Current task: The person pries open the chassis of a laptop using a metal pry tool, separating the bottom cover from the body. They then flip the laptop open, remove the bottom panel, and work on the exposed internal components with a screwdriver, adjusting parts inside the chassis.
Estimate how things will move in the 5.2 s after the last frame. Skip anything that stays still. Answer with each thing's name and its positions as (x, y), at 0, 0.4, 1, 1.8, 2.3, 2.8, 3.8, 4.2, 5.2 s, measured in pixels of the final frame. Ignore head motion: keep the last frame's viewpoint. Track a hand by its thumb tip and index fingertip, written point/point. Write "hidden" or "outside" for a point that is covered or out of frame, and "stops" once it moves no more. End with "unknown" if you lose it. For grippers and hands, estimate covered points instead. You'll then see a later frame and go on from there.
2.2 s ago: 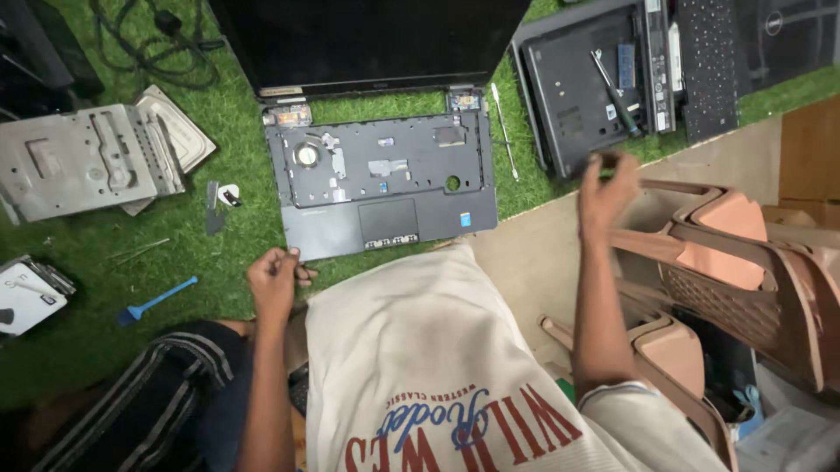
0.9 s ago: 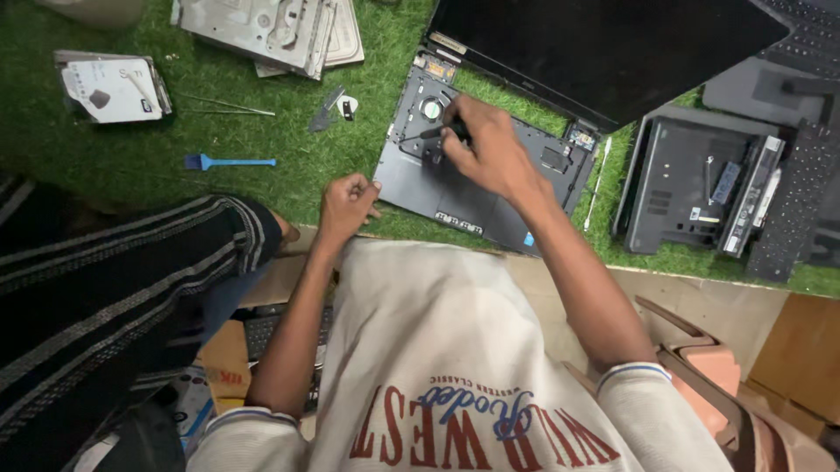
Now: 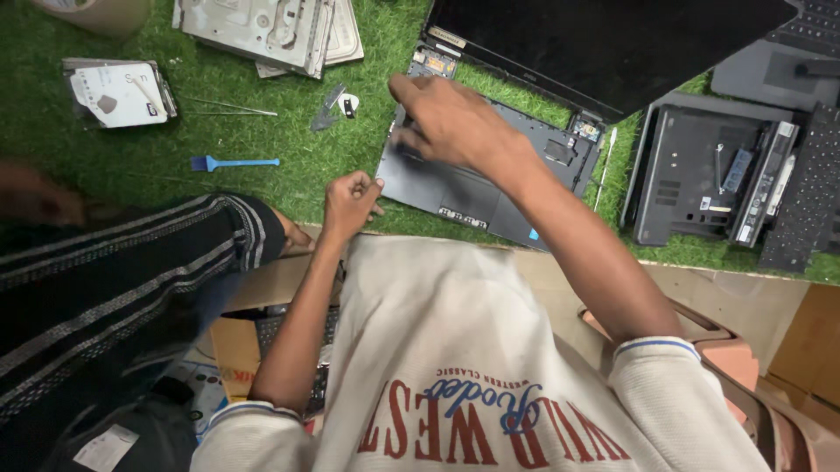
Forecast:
black and green screwdriver: hidden hidden hidden (435, 97) (465, 53) (458, 54) hidden hidden hidden
open black laptop without keyboard: (518, 118) (518, 118) (518, 118) (518, 118) (518, 118) (518, 118) (518, 118) (518, 118) (532, 96)
left hand: (386, 175)/(376, 192) (387, 176)/(378, 191) (387, 174)/(380, 190) (389, 177)/(382, 190) (390, 181)/(378, 193) (390, 183)/(379, 195) (389, 168)/(377, 183) (386, 167)/(380, 177) (399, 169)/(393, 151)
right hand: (408, 134)/(410, 102) (403, 118)/(417, 93) (406, 112)/(401, 92) (437, 93)/(447, 75) (471, 39)/(488, 28) (451, 41)/(467, 27) (407, 38)/(409, 3) (417, 26)/(419, 5) (420, 41)/(418, 3)

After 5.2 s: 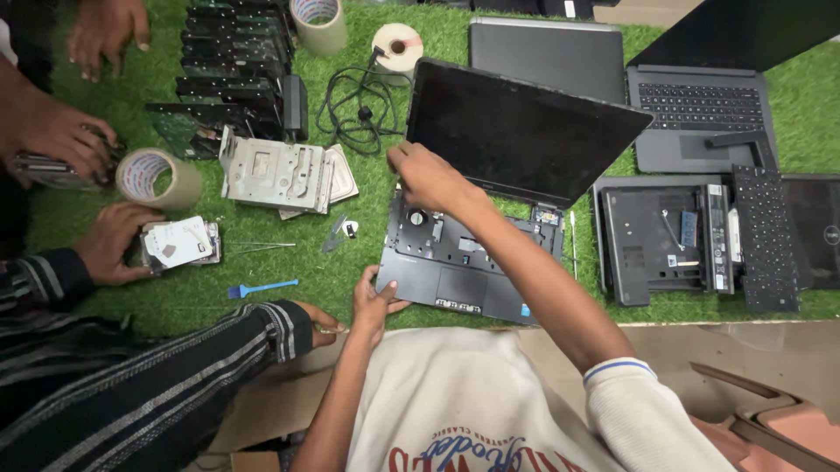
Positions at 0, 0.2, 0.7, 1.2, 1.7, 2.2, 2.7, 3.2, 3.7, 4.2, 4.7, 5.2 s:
black and green screwdriver: hidden hidden hidden (547, 236) (653, 275) (614, 264) (558, 244) (561, 251) (571, 263) (673, 268) (663, 261) (663, 261)
open black laptop without keyboard: (488, 205) (488, 206) (483, 208) (476, 215) stops
left hand: (398, 277)/(391, 263) (398, 277)/(391, 263) (398, 277)/(392, 263) (396, 280)/(389, 266) (396, 280)/(390, 270) (400, 287)/(396, 275) (400, 297)/(398, 285) (401, 297)/(396, 282) (399, 295)/(392, 280) (396, 289)/(392, 274) (394, 274)/(390, 263) (398, 259)/(395, 256)
right hand: (395, 182)/(390, 158) (393, 178)/(401, 160) (406, 171)/(410, 157) (559, 237)/(565, 235) (669, 293)/(679, 295) (629, 272)/(648, 272) (574, 249)/(588, 244) (576, 255)/(589, 250) (590, 269)/(602, 265) (678, 279)/(691, 281) (574, 292)/(574, 300) (554, 260)/(559, 268)

